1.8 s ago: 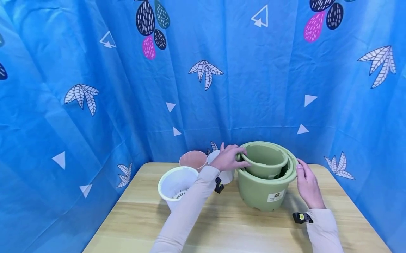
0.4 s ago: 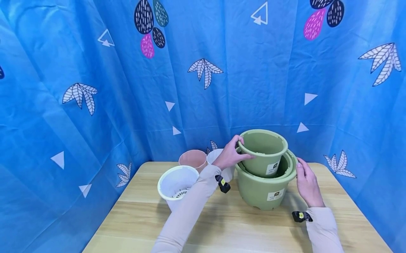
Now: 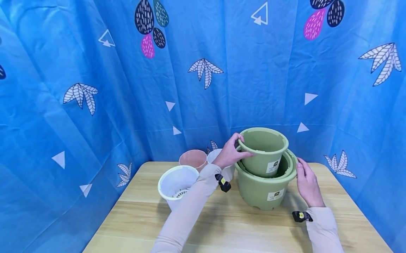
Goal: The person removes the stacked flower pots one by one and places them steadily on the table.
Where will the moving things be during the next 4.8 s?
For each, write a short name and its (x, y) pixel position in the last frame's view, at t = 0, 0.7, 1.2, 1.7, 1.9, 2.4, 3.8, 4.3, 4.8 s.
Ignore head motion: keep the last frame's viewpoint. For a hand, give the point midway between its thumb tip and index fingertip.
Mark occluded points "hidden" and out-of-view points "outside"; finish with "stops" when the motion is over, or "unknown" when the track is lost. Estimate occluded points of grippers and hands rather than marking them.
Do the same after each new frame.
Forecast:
small green flower pot: (263, 151) (263, 147) (262, 145) (261, 142) (259, 142) (253, 140) (223, 145) (216, 151) (212, 161)
left hand: (246, 149) (245, 144) (244, 142) (242, 139) (241, 138) (234, 136) (206, 144) (198, 152) (195, 162)

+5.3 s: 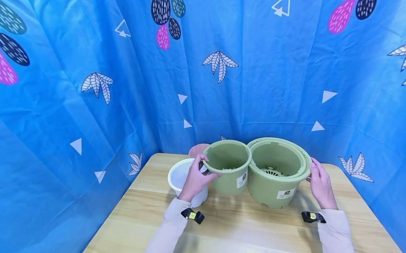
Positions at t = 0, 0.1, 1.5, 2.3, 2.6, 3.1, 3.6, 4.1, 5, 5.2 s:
small green flower pot: (228, 167) (227, 167) (225, 179) (229, 185) (226, 185) (227, 186) (228, 185) stops
left hand: (212, 167) (213, 169) (213, 184) (219, 188) (218, 189) (220, 190) (221, 189) (224, 188) (222, 182) (219, 172)

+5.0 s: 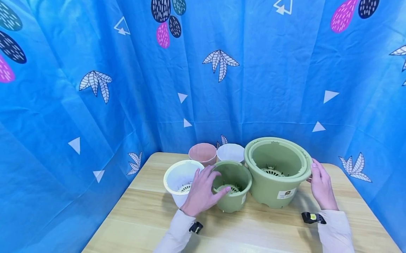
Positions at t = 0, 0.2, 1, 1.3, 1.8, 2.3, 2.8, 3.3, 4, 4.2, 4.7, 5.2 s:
left hand: (223, 182) (219, 172) (234, 151) (244, 152) (256, 160) (258, 166) (258, 167) (260, 167) (261, 169) (260, 169) (256, 170) (252, 169)

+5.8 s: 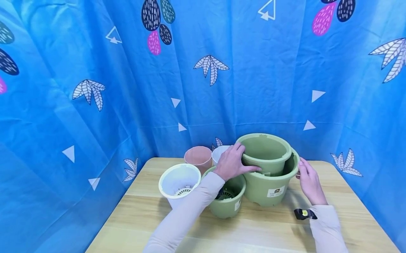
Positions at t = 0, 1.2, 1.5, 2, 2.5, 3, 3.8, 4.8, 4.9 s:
left hand: (250, 164) (250, 162) (250, 161) (250, 160) (250, 159) (249, 155) (249, 153) stops

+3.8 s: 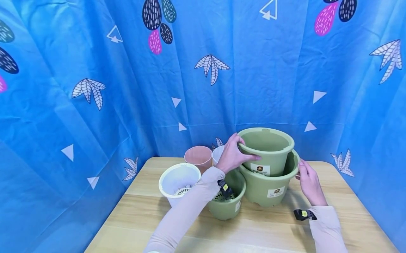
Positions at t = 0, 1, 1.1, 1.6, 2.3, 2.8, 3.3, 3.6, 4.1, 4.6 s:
medium green flower pot: (265, 153) (265, 151) (265, 151) (265, 150) (264, 148) (264, 146) (263, 143) (262, 140) (256, 135) (250, 134)
left hand: (249, 153) (249, 152) (249, 151) (248, 150) (247, 147) (247, 143) (245, 139) (243, 136) (236, 132) (229, 130)

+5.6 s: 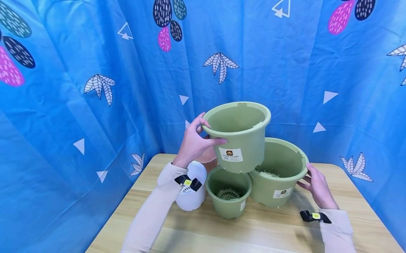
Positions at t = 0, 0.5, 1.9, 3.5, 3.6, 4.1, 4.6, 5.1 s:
medium green flower pot: (238, 136) (245, 146) (273, 181) (282, 217) (281, 218) (281, 221) (280, 219) (279, 214)
left hand: (214, 133) (218, 145) (236, 181) (246, 222) (247, 223) (249, 228) (251, 226) (255, 224)

